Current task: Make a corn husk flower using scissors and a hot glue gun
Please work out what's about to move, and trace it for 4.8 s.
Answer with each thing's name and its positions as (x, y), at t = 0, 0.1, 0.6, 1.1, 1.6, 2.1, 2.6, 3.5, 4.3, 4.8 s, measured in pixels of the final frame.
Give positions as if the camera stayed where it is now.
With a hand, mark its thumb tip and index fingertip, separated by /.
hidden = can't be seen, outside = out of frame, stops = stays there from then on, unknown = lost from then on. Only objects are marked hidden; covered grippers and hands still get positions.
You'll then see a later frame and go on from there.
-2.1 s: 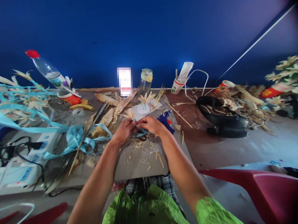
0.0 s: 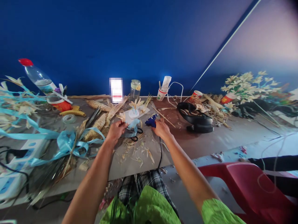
short light blue ribbon: (134, 127) (134, 126) (133, 126) (129, 133) stops
blue hot glue gun: (151, 122) (151, 122) (160, 120) (144, 128) stops
right hand: (152, 128)/(154, 123) (153, 127)/(154, 124) (157, 125)/(151, 123) (139, 134)/(138, 135) stops

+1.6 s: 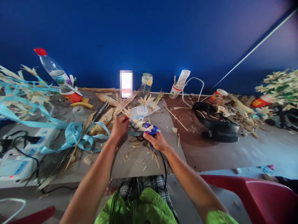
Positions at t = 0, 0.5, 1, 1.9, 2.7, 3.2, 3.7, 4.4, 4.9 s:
blue hot glue gun: (150, 131) (150, 130) (151, 129) (151, 130) (153, 130) (151, 130) (161, 123) stops
right hand: (144, 135)/(147, 137) (144, 134)/(147, 137) (144, 133)/(147, 136) (144, 134)/(147, 138) (144, 134)/(148, 136) (144, 134)/(147, 136) (155, 128)/(159, 128) (138, 120)/(137, 116) (137, 122)/(138, 126)

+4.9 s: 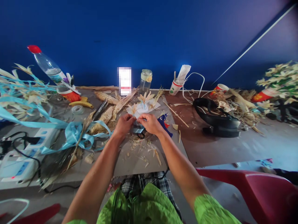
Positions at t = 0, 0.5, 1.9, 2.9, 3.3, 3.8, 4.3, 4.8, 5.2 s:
small corn husk flower: (132, 111) (130, 111) (131, 109) (131, 112) (129, 111) (125, 110) (128, 110) (117, 104) (121, 106)
black-handled scissors: (141, 134) (141, 134) (141, 134) (141, 134) (141, 134) (141, 134) (141, 134) (140, 131) (142, 128)
left hand: (137, 118)/(133, 120) (137, 117)/(131, 120) (135, 117)/(135, 118) (136, 119)/(135, 122) (134, 118)/(134, 120) (129, 116)/(129, 117) (130, 117)/(131, 118) (118, 115)/(120, 113) (123, 116)/(125, 115)
right hand: (138, 120)/(138, 123) (136, 122)/(136, 124) (137, 121)/(137, 122) (141, 113)/(141, 116) (140, 114)/(140, 116) (144, 113)/(140, 117) (150, 117)/(145, 114) (139, 130)/(142, 126) (146, 130)/(144, 126)

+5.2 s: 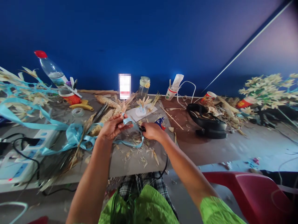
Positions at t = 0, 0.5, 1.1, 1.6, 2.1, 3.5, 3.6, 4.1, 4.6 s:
small corn husk flower: (122, 109) (124, 109) (126, 109) (127, 111) (128, 111) (129, 111) (129, 111) (132, 112) (132, 112)
short light blue ribbon: (140, 135) (137, 128) (138, 126) (138, 126) (139, 126) (140, 126) (140, 126) (141, 126) (143, 127)
black-handled scissors: (142, 129) (179, 111) (148, 139) (145, 139) (143, 140) (142, 138) stops
left hand: (124, 118)/(126, 117) (126, 117)/(127, 117) (129, 117)/(128, 118) (130, 117)/(130, 118) (130, 118)/(131, 118) (132, 117)/(133, 118) (132, 117)/(133, 118) (135, 118)/(136, 120) (135, 118)/(137, 121)
right hand: (144, 132)/(143, 128) (177, 110)/(171, 108) (149, 141)/(140, 142) (139, 144)/(138, 142) (139, 143)/(137, 142) (140, 142)/(136, 142) (140, 142)/(136, 141) (137, 142)/(136, 139) (139, 141)/(137, 139)

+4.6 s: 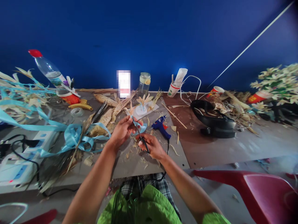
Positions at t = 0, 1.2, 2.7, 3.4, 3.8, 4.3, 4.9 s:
small corn husk flower: (130, 111) (132, 112) (135, 113) (125, 110) (116, 106) (119, 107) (121, 108)
short light blue ribbon: (142, 127) (142, 128) (145, 130) (120, 145) stops
black-handled scissors: (142, 138) (143, 138) (144, 139) (143, 137) (142, 136) (135, 142) (135, 142)
left hand: (134, 118)/(136, 121) (136, 119)/(136, 123) (139, 122)/(139, 126) (130, 117)/(130, 119) (124, 114)/(125, 114) (126, 116)/(126, 116) (127, 118)/(126, 120)
right hand: (138, 143)/(137, 140) (143, 146)/(137, 141) (142, 147)/(139, 141) unknown

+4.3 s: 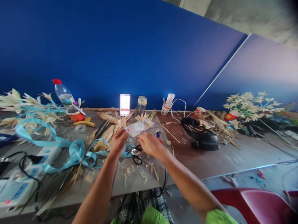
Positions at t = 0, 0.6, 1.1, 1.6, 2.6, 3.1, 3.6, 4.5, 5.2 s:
small corn husk flower: (123, 124) (125, 124) (124, 127) (132, 128) (137, 132) (128, 125) (129, 126) (152, 115) (146, 118)
left hand: (129, 131)/(129, 131) (131, 132)/(129, 134) (132, 133)/(131, 133) (134, 134)/(133, 134) (136, 136)/(135, 137) (130, 130)/(128, 133) (131, 131)/(130, 132) (135, 134)/(133, 132) (135, 136)/(135, 134)
right hand: (139, 141)/(138, 143) (132, 135)/(133, 139) (135, 136)/(133, 140) (135, 139)/(134, 141) (134, 144)/(137, 147) (138, 141)/(139, 146) (136, 133)/(134, 136) (148, 120)/(148, 121) (144, 124)/(144, 124)

